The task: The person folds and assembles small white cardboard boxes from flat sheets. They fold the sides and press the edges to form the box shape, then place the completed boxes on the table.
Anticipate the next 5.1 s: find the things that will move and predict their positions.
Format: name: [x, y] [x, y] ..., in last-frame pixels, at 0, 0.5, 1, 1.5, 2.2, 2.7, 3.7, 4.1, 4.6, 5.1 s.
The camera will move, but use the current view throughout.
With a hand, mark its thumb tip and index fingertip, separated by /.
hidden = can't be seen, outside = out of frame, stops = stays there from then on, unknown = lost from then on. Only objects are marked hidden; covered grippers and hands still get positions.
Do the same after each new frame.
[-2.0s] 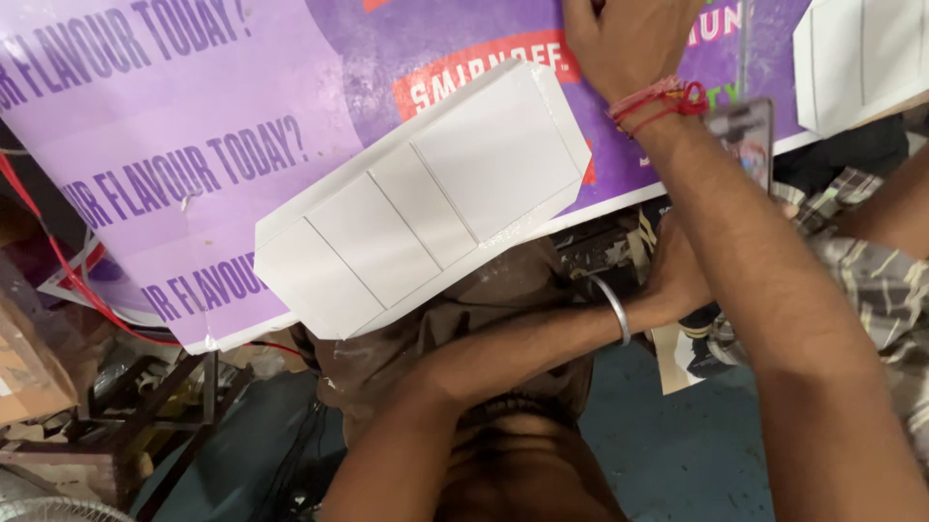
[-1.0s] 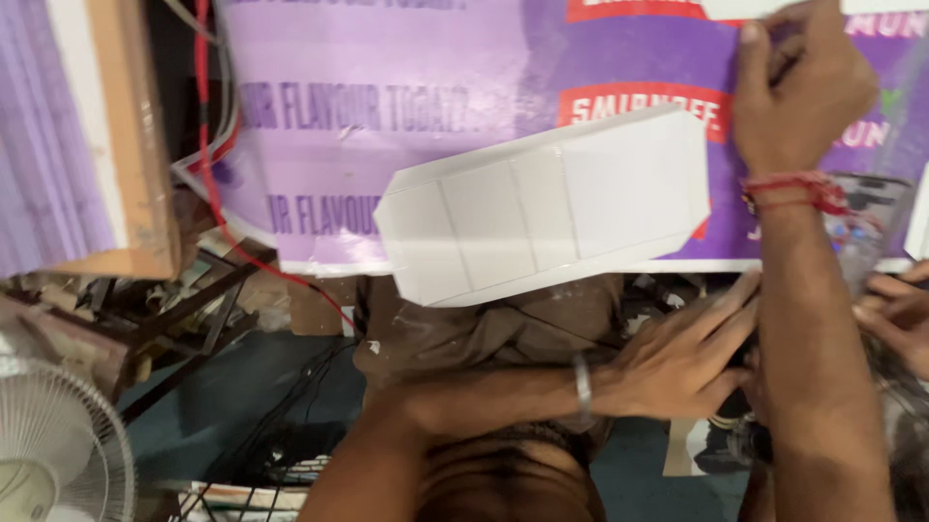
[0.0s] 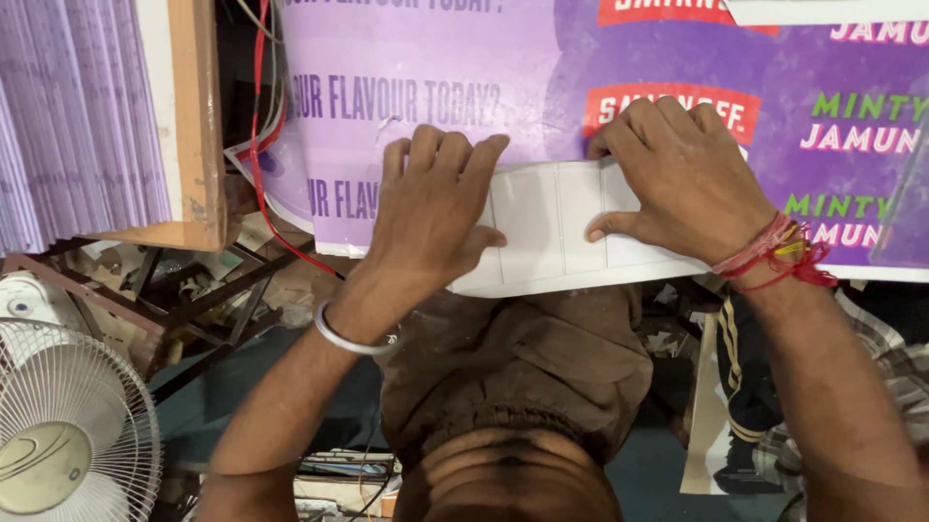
white box sheet with purple edges and all-white panels: [569, 220] [564, 221] [572, 215] [574, 211] [569, 215] [563, 214] [558, 210] [546, 188] [549, 220] [546, 214]
left hand: [500, 239]/[500, 138] [500, 228]/[494, 164] [628, 259]/[571, 156] [615, 262]/[553, 159] [523, 294]/[489, 238] [516, 356]/[514, 347] [505, 231]/[505, 182] [511, 168]/[519, 130] [570, 255]/[520, 161] [595, 257]/[529, 168]
right hand: [592, 241]/[607, 148] [594, 228]/[609, 151] [597, 218]/[598, 164] [588, 216]/[600, 161] [584, 234]/[598, 159] [595, 219]/[614, 165] [733, 208]/[803, 130] [625, 201]/[641, 137] [615, 223]/[626, 181] [607, 224]/[625, 182]

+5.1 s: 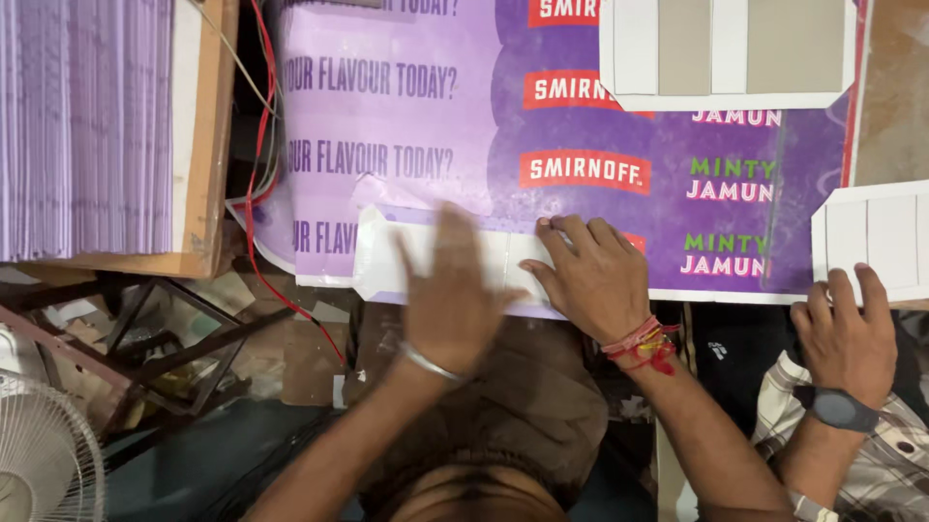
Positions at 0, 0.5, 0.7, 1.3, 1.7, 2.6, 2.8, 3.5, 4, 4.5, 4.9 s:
white box sheet with purple edges and all-white panels: [486, 262] [499, 274] [485, 277] [491, 271] [490, 275] [490, 285] [489, 285] [490, 283] [493, 292] [488, 267] [503, 250]
left hand: [524, 292]/[462, 220] [499, 318]/[472, 259] [453, 247]/[441, 201] [468, 198]/[455, 102] [464, 202]/[466, 102] [465, 208]/[464, 115] [477, 208]/[423, 130] [473, 209]/[466, 171] [444, 243]/[418, 202] [401, 240]/[430, 196] [522, 302]/[512, 222]
right hand: [531, 264]/[540, 228] [543, 302]/[568, 297] [535, 264]/[553, 252] [533, 204]/[558, 167] [531, 206]/[555, 168] [531, 212]/[553, 174] [530, 208]/[565, 167] [529, 217]/[537, 183] [536, 204]/[543, 185] [580, 230]/[597, 217] [554, 318]/[567, 310]

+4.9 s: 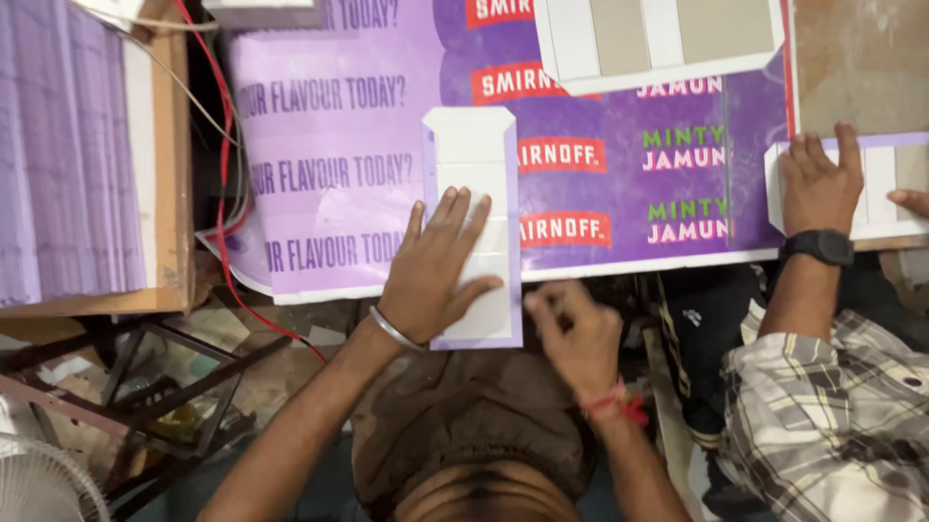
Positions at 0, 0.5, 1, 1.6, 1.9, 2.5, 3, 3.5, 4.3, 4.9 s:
white box sheet with purple edges and all-white panels: [473, 228] [471, 230] [472, 238] [477, 237] [473, 242] [490, 262] [490, 264] [480, 269] outside hidden
left hand: [496, 277]/[478, 199] [438, 147]/[419, 68] [432, 153]/[412, 67] [439, 146]/[438, 57] [450, 160]/[406, 107] [458, 184]/[448, 159] [463, 212]/[428, 158] [466, 296]/[424, 232] [383, 138]/[369, 122] [392, 132]/[371, 121]
right hand: [529, 294]/[542, 286] [510, 167]/[522, 144] [514, 169]/[527, 133] [515, 169]/[528, 135] [511, 177]/[525, 118] [502, 181]/[502, 161] [501, 208]/[509, 161] [502, 236]/[541, 175] outside outside

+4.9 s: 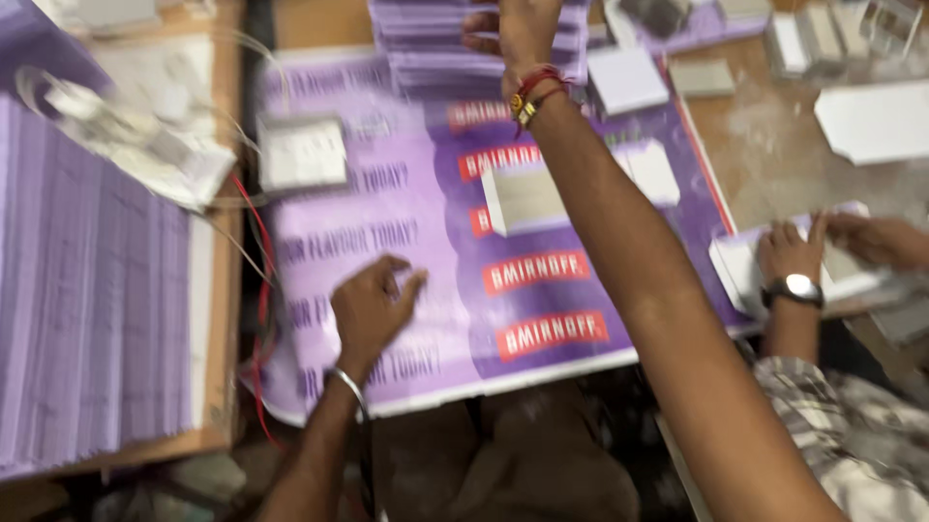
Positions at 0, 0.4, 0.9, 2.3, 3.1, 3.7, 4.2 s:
white box sheet with purple edges and one grey panel: [581, 188] [592, 219] [576, 335] [487, 377] [479, 363] [483, 371] [486, 386]
left hand: [428, 275]/[408, 268] [427, 286]/[413, 283] [439, 346]/[428, 327] [436, 313]/[397, 257] [431, 305]/[414, 235] [444, 305]/[416, 244] [455, 316]/[431, 278]
right hand: outside [521, 287]/[550, 220] [553, 412]/[525, 368] [498, 301]/[499, 267] [496, 302]/[500, 264] [491, 302]/[506, 267] [498, 319]/[498, 254]

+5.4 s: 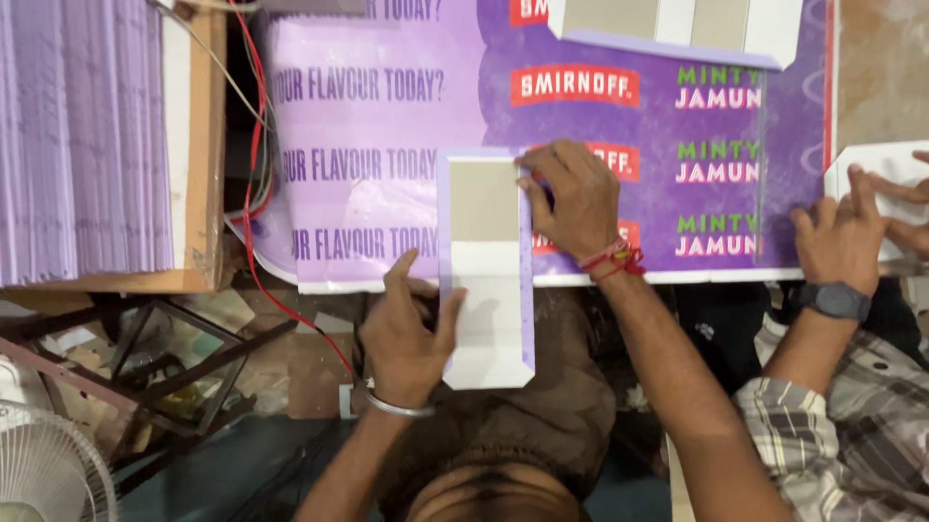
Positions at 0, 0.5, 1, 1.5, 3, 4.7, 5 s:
white box sheet with purple edges and one grey panel: [486, 267] [494, 185] [520, 235] [517, 228] [509, 256] [520, 269] [664, 162]
left hand: [458, 290]/[410, 251] [454, 232]/[453, 169] [486, 237]/[483, 169] [475, 185]/[469, 68] [478, 201]/[471, 162] [507, 305]/[462, 237] [475, 185]/[466, 131]
right hand: [522, 178]/[524, 158] [593, 215]/[610, 211] [503, 318]/[511, 306] [540, 160]/[566, 126] [530, 186]/[540, 139] [566, 224]/[579, 194] [682, 201]/[679, 185]

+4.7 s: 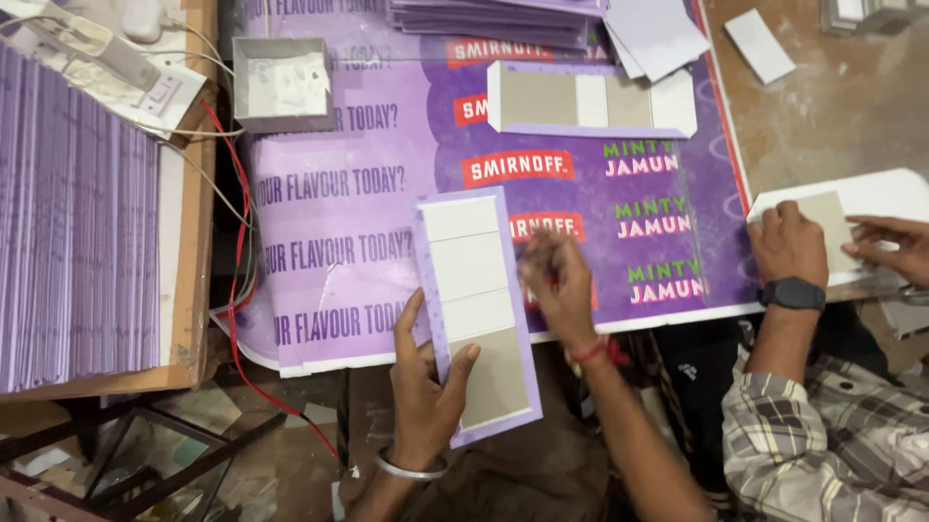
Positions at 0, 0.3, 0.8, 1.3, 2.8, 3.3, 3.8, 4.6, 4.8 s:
white box sheet with purple edges and one grey panel: [478, 315] [581, 201] hidden hidden hidden hidden hidden hidden hidden
white box sheet with purple edges and two grey panels: [591, 100] [591, 100] [591, 100] [591, 100] [451, 308] [468, 309] [470, 309] [468, 310] [478, 321]
left hand: [471, 350]/[420, 295] [425, 248]/[411, 203] [431, 235]/[418, 217] [428, 234]/[415, 221] [445, 279]/[419, 184] [442, 268]/[395, 170] [442, 266]/[389, 166] [435, 255]/[367, 203] [435, 257]/[409, 220]
right hand: [513, 268]/[520, 239] [603, 231]/[599, 217] unknown

